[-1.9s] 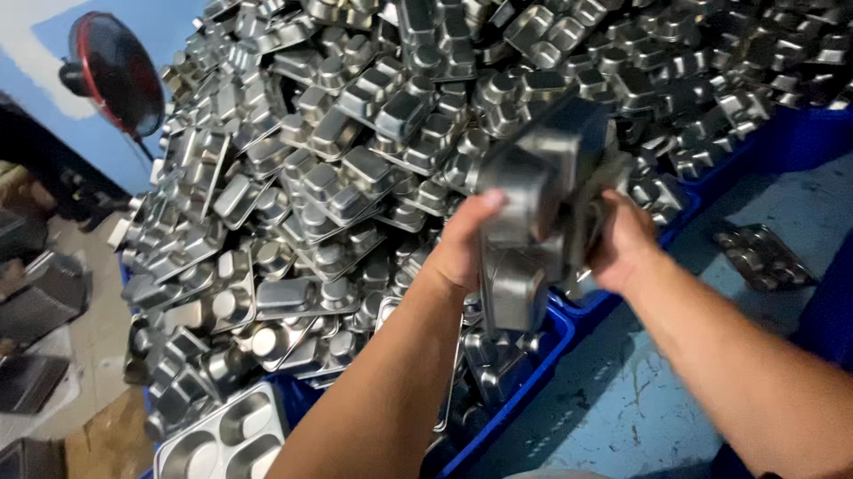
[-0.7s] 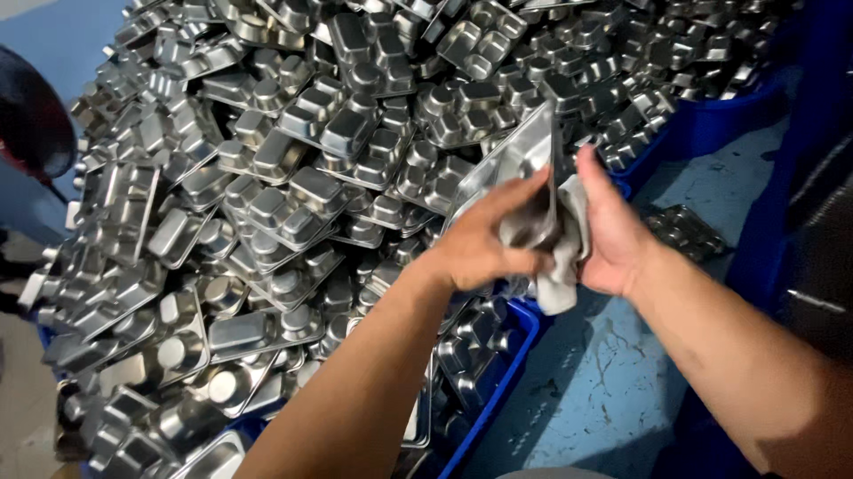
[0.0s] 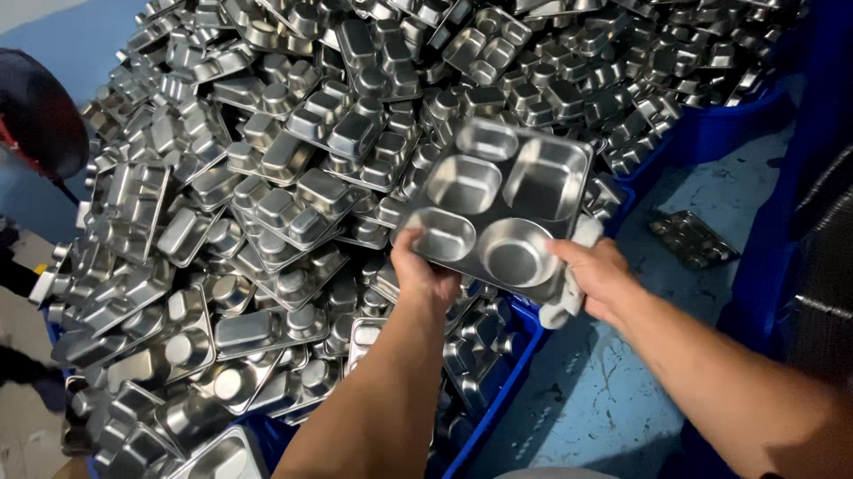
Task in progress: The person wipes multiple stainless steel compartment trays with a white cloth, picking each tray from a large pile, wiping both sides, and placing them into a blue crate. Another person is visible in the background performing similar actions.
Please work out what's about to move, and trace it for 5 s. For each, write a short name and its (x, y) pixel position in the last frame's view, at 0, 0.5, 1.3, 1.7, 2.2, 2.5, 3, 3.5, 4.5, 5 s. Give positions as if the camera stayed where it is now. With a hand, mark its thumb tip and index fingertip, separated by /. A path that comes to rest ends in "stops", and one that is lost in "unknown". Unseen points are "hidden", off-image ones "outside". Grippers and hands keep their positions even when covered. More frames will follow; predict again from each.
white cloth: (570, 277) (551, 189) (463, 226) (489, 287) (544, 248) (577, 330) (504, 440) (443, 419) (605, 363) (572, 360)
steel compartment tray: (498, 206) (500, 200) (518, 235) (510, 223) (500, 327) (507, 367) (401, 442) (313, 464) hidden hidden
left hand: (416, 225)/(439, 213) (424, 206)/(441, 189) (436, 189)/(453, 193) (418, 196)/(432, 198) (438, 262)/(455, 261) (451, 281)/(445, 269) (299, 419)/(287, 407) (331, 438)/(296, 425) (569, 348)/(570, 340) (583, 367)/(579, 367)
right hand: (548, 241)/(545, 239) (531, 189)/(540, 192) (462, 263)/(476, 234) (482, 278)/(484, 276) (547, 277)/(532, 246) (549, 329)/(554, 321) (445, 405)/(466, 388) (449, 390)/(448, 395) (657, 345)/(655, 355) (601, 325)/(575, 327)

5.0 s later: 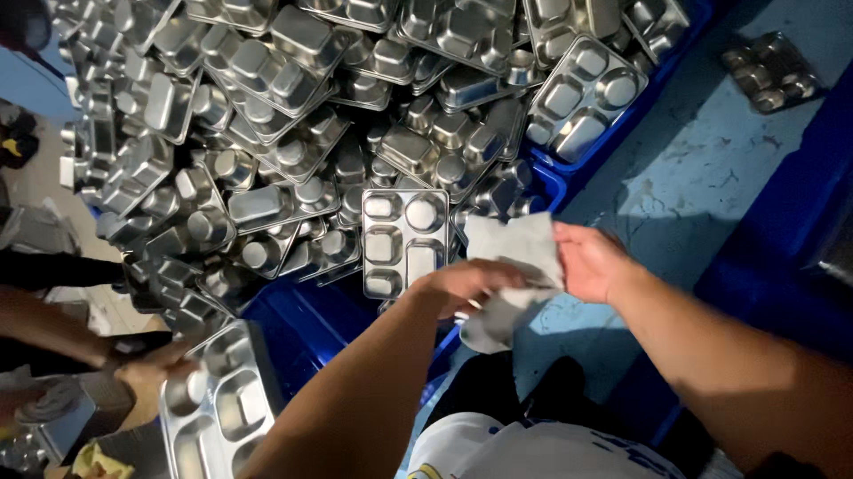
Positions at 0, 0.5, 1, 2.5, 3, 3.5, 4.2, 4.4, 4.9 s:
white cloth: (510, 273) (483, 236) (477, 231) (481, 239) (499, 245) (487, 259) (478, 191) (434, 115) (304, 194)
steel compartment tray: (405, 243) (405, 243) (405, 243) (405, 243) (416, 226) (414, 216) (400, 172) (384, 187) (373, 163)
left hand: (513, 287)/(521, 277) (442, 212)/(461, 219) (450, 226)/(430, 227) (484, 237)/(475, 222) (471, 219)/(436, 188) (461, 207)/(437, 179) (447, 194)/(435, 181) (422, 148)/(393, 102) (227, 83)/(310, 53)
right hand: (552, 231)/(524, 230) (498, 201)/(484, 200) (517, 206)/(514, 194) (481, 246)/(497, 231) (511, 242)/(507, 238) (495, 247)/(496, 253) (473, 148)/(444, 162) (431, 105)/(399, 132) (357, 320)/(286, 220)

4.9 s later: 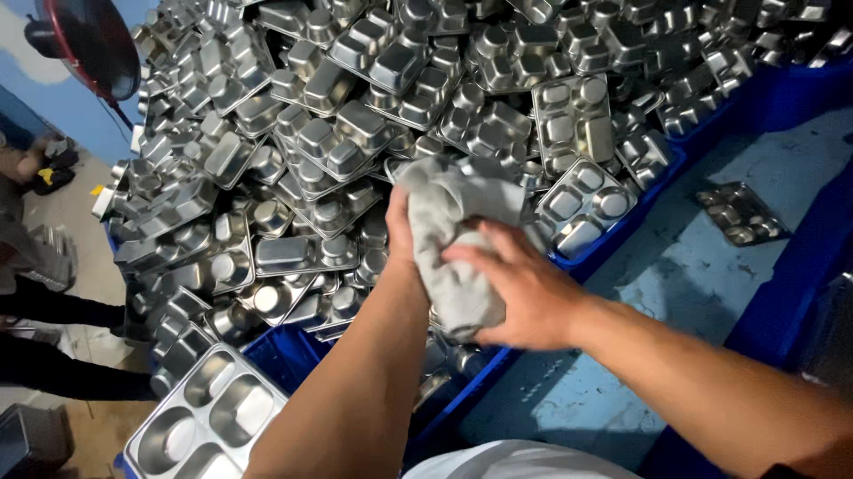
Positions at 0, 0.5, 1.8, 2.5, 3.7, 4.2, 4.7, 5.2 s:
white cloth: (456, 239) (529, 176) (621, 203) (489, 177) (548, 285) (578, 227) (483, 227) (550, 234)
steel compartment tray: (473, 233) (448, 239) (526, 255) (541, 286) (485, 206) (480, 144) (481, 172) (466, 213)
left hand: (400, 172)/(444, 164) (352, 182)/(399, 175) (479, 251)/(442, 199) (472, 241)/(508, 234) (436, 190)/(441, 147) (352, 173)/(398, 163) (464, 227)/(442, 216) (420, 242)/(437, 248)
right hand: (468, 329)/(449, 252) (523, 236)/(529, 186) (587, 207)/(596, 226) (462, 256)/(449, 199) (556, 254)/(541, 253) (575, 213)/(567, 202) (496, 260)/(488, 255) (554, 225)/(557, 206)

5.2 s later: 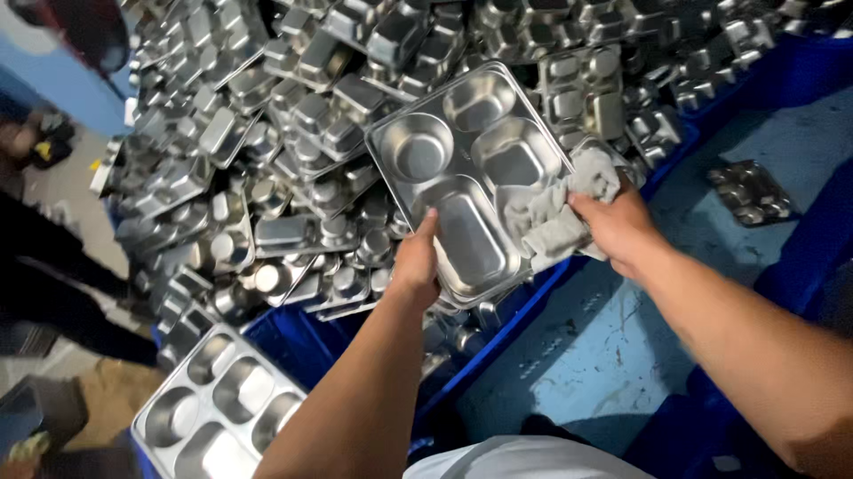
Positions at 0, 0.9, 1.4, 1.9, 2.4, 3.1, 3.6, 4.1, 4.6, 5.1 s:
white cloth: (562, 206) (348, 337) (429, 363) (558, 273) (602, 247) (485, 194) (539, 206) (636, 180) (670, 136) (677, 166)
steel compartment tray: (477, 184) (172, 461) (371, 300) stops
steel compartment tray: hidden (486, 210) (486, 210) (486, 210) (454, 241) (460, 230) (522, 208) (584, 208) (600, 228) (612, 180)
left hand: (430, 212)/(447, 218) (265, 440)/(235, 440) (399, 345)/(387, 296) (575, 279)/(573, 275) (474, 240)/(474, 248) (455, 211)/(469, 207) (462, 204)/(482, 202) (513, 191)/(533, 201) (584, 195)/(587, 230) (593, 188)/(587, 219)
right hand: (567, 196)/(572, 177) (335, 312)/(352, 296) (435, 322)/(422, 316) (582, 252)/(569, 254) (626, 246)/(606, 241) (494, 230)/(491, 213) (539, 225)/(543, 198) (627, 190)/(644, 169) (628, 145)/(636, 110) (652, 161)/(669, 151)

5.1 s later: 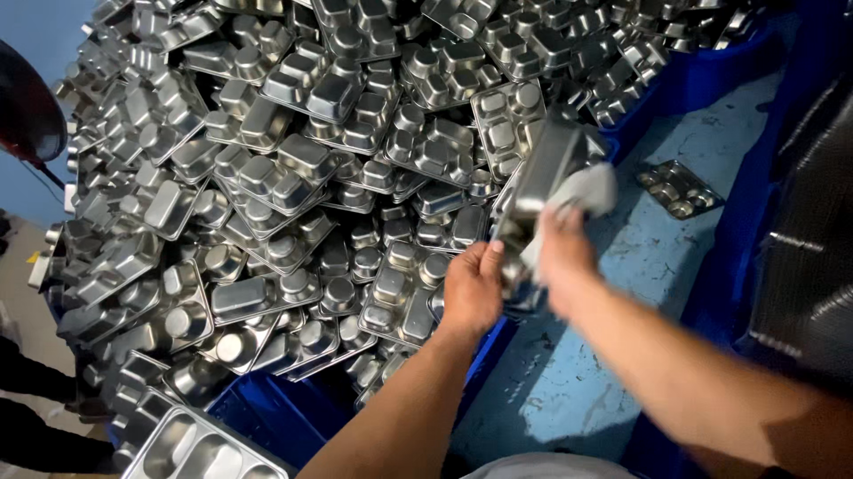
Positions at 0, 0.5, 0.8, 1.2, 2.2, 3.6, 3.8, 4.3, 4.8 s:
white cloth: (576, 206) (639, 193) (653, 183) (578, 259) (577, 221) (538, 280) (550, 272) (500, 210) (561, 171)
steel compartment tray: (544, 213) (545, 215) (550, 220) (513, 163) (527, 167) (533, 171) (535, 171) (540, 207) (540, 249)
left hand: (498, 243)/(500, 273) (463, 223)/(469, 246) (448, 224)/(462, 235) (428, 209)/(451, 207) (459, 239)/(493, 226) (441, 226)/(479, 206) (437, 223)/(470, 205) (441, 189)/(451, 181) (466, 216)/(475, 203)
right hand: (550, 205)/(567, 192) (599, 132)/(596, 160) (659, 140)/(636, 159) (619, 230)/(585, 216) (600, 192)/(584, 191) (602, 182)/(524, 194) (590, 201)/(540, 203) (505, 263)/(528, 207) (547, 197)/(576, 172)

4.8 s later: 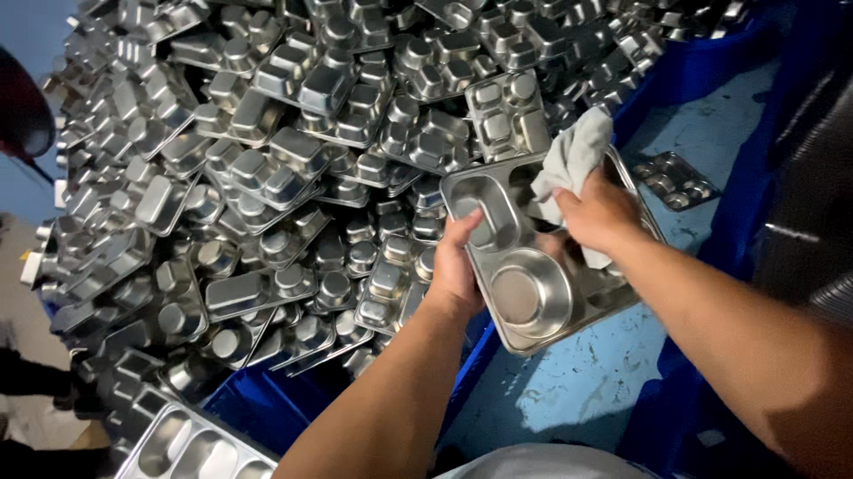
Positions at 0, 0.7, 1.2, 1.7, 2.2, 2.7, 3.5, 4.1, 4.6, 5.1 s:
white cloth: (573, 166) (513, 218) (554, 247) (510, 290) (541, 231) (439, 367) outside (460, 431) (543, 300) (590, 286)
steel compartment tray: (549, 246) (544, 249) (523, 235) (524, 237) (454, 196) (398, 256) (269, 441) (217, 465) stops
left hand: (475, 212)/(483, 199) (444, 201)/(479, 196) (456, 205)/(462, 193) (457, 222)/(456, 206) (375, 265)/(407, 235) (348, 331)/(377, 304) (228, 425)/(193, 418) (423, 431)/(430, 366) (502, 304)/(490, 295) (572, 278)/(569, 260)
right hand: (558, 194)/(590, 168) (473, 253)/(471, 234) (528, 262)/(528, 277) (545, 255)/(532, 245) (569, 191)/(527, 185) (431, 276)/(418, 282) (344, 467)/(340, 454) (438, 402)/(431, 384) (562, 286)/(559, 276) (573, 260)/(560, 243)

